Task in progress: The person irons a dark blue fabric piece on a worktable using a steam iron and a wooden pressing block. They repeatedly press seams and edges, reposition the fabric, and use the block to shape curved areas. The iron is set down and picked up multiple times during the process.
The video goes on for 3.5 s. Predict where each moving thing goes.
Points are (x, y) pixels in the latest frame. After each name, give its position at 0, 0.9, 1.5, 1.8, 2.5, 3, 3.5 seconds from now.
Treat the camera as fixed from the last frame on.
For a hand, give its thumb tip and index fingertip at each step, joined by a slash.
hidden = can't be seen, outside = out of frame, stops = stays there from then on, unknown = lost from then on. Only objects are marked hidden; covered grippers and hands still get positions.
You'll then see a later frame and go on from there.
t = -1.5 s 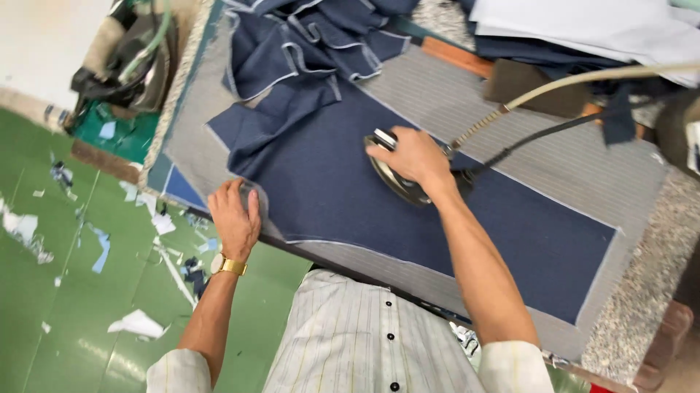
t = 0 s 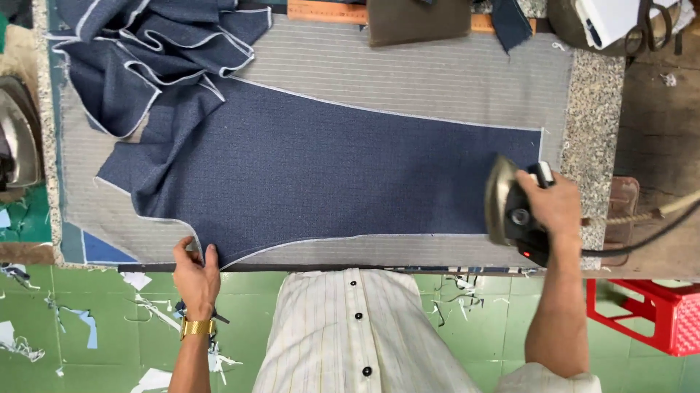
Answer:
black steam iron with hose: (521, 213) (275, 231) (319, 147) (454, 166) (571, 255) (661, 238) (641, 217)
left hand: (211, 247)/(191, 240) (181, 273)/(163, 268) (232, 227)/(225, 218) (267, 213)/(258, 206) (267, 211)/(258, 207) (274, 218)/(261, 206) (287, 226)/(268, 210)
right hand: (513, 176)/(530, 187) (214, 257)/(237, 236) (273, 126)/(294, 120) (439, 125)/(451, 135) (586, 218)/(585, 229) (683, 194)/(684, 215) (665, 175)/(676, 189)

